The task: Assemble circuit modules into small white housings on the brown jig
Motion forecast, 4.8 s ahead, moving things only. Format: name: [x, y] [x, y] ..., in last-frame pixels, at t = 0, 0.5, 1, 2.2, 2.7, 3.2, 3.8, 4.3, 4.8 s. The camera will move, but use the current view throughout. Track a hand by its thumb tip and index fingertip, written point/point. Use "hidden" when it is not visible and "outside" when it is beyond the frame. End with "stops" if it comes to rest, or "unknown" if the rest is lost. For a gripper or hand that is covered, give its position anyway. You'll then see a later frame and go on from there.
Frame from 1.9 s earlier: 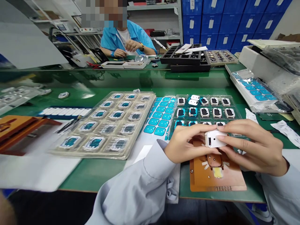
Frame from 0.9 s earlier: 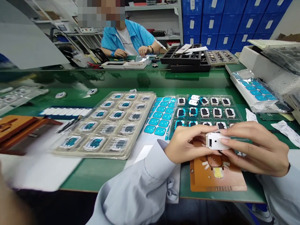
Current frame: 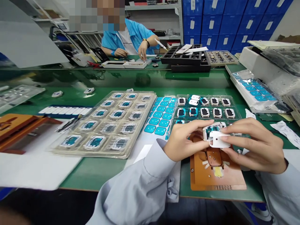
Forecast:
small white housing with teal module: [212, 134] [215, 140] stops
left hand: [213, 143]/[215, 124] [219, 157]/[220, 130] [219, 157]/[222, 131] [221, 159]/[222, 132] [221, 159]/[222, 132] [220, 159]/[223, 132] [220, 161]/[222, 133] [220, 161]/[220, 133] [220, 159]/[223, 131]

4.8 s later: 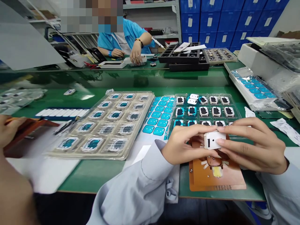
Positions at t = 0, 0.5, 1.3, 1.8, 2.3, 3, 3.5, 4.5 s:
small white housing with teal module: [214, 140] [214, 139] [216, 138] [217, 139] [225, 141] [218, 139] [218, 140] [218, 144]
white sticker backing with holes: [215, 141] [215, 139] [217, 140] [218, 140] [225, 142] [219, 140] [219, 142] [219, 145]
left hand: [219, 159]/[222, 131] [218, 157]/[220, 128] [217, 149]/[222, 134] [217, 147]/[225, 136] [215, 147]/[228, 142] [220, 151]/[221, 134] [221, 154]/[222, 134] [221, 159]/[225, 134]
right hand: [225, 144]/[219, 143] [228, 142]/[223, 137] [220, 144]/[215, 133] [229, 141]/[219, 131] [225, 143]/[219, 137] [228, 141]/[222, 126] [228, 142]/[222, 127] [228, 139]/[220, 131]

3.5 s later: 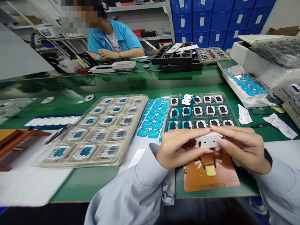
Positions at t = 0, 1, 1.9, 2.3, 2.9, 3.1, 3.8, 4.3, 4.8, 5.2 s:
small white housing with teal module: [209, 140] [208, 144] [208, 145] [207, 145] [206, 142] [206, 142] [208, 144] [208, 147] [206, 151] [205, 150]
white sticker backing with holes: [209, 141] [209, 144] [209, 146] [208, 145] [207, 143] [207, 142] [209, 145] [210, 147] [208, 151] [207, 149]
left hand: [212, 153]/[211, 134] [213, 158]/[215, 133] [213, 158]/[215, 136] [213, 158]/[215, 135] [211, 155]/[214, 133] [213, 158]/[212, 134] [213, 167]/[213, 140] [215, 168]/[216, 143] [219, 173]/[210, 142] [216, 164]/[208, 142]
right hand: [219, 141]/[210, 127] [219, 138]/[209, 131] [219, 133]/[208, 134] [216, 142]/[207, 135] [212, 149]/[203, 133] [213, 148]/[205, 132] [213, 151]/[207, 136] [207, 156]/[207, 141] [214, 150]/[212, 138] [221, 162]/[211, 164]

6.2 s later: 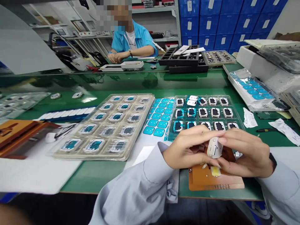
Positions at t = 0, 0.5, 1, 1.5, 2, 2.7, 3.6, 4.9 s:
white sticker backing with holes: [217, 149] [217, 148] [217, 149] [216, 146] [216, 148] [216, 147] [219, 150] [219, 156]
left hand: [223, 170]/[234, 134] [222, 168]/[233, 133] [222, 169]/[227, 138] [221, 168]/[223, 137] [221, 170]/[227, 138] [217, 154]/[227, 133] [210, 147]/[223, 128] [212, 151]/[234, 134]
right hand: [217, 154]/[217, 140] [218, 153]/[215, 143] [218, 156]/[214, 152] [220, 152]/[212, 153] [220, 159]/[215, 151] [224, 147]/[217, 142] [220, 147]/[218, 146] [223, 147]/[220, 151]

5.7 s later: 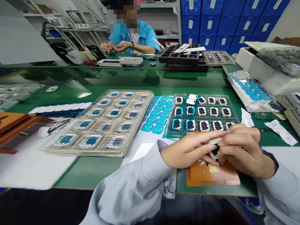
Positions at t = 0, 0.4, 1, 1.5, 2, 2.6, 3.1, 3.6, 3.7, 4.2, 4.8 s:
small white housing with teal module: [216, 149] [215, 149] [211, 139] [199, 121] [167, 109] [150, 103] [156, 88] stops
black sticker with white backing: [191, 101] [191, 101] [191, 101] [191, 101] [191, 101] [191, 101] [191, 101] [191, 101] [191, 101] [193, 99] [216, 110]
black sticker with white backing: [193, 96] [193, 96] [193, 96] [193, 96] [193, 96] [193, 96] [193, 96] [193, 96] [193, 96] [195, 93] [216, 101]
left hand: [218, 148]/[229, 131] [218, 147]/[228, 134] [211, 133]/[221, 119] [192, 112]/[197, 105] [159, 111]/[160, 108] [167, 110]/[163, 106] unknown
right hand: [220, 147]/[218, 153] [223, 150]/[219, 156] [240, 129]/[250, 127] [239, 152]/[240, 153] [235, 144]/[233, 141] [228, 132]/[230, 134] [225, 131]/[224, 134] [225, 128]/[224, 131] [224, 128]/[224, 131] [227, 123]/[226, 125] [217, 126]/[216, 111]

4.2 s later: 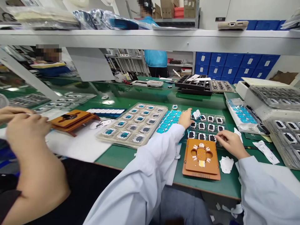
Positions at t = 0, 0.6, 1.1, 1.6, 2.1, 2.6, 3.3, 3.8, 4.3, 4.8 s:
black sticker with white backing: [195, 116] [209, 125] [208, 131] [217, 128] [224, 128] [221, 130] [222, 130] [218, 129] [211, 136] [211, 137]
black sticker with white backing: [197, 112] [210, 120] [210, 127] [213, 125] [213, 137] [213, 137] [213, 137] [213, 137] hidden hidden
small white housing with teal module: [151, 121] [151, 121] [151, 121] [151, 121] [151, 121] hidden hidden [187, 117] [200, 132] [202, 134]
left hand: [196, 118]/[193, 112] [205, 132]/[206, 129] [206, 135]/[210, 132] [207, 135]/[210, 126] [203, 130]/[202, 115] [170, 117]/[164, 112] [148, 116]/[149, 113] [187, 109]/[191, 113] [211, 143]/[211, 131] [212, 143]/[212, 133]
right hand: [216, 136]/[217, 139] [208, 137]/[207, 126] [209, 135]/[210, 127] [218, 128]/[222, 123] [223, 126]/[228, 122] [219, 131]/[225, 124] [221, 131]/[224, 127] [220, 130]/[222, 129] [214, 136]/[212, 136] [210, 145]/[212, 136]

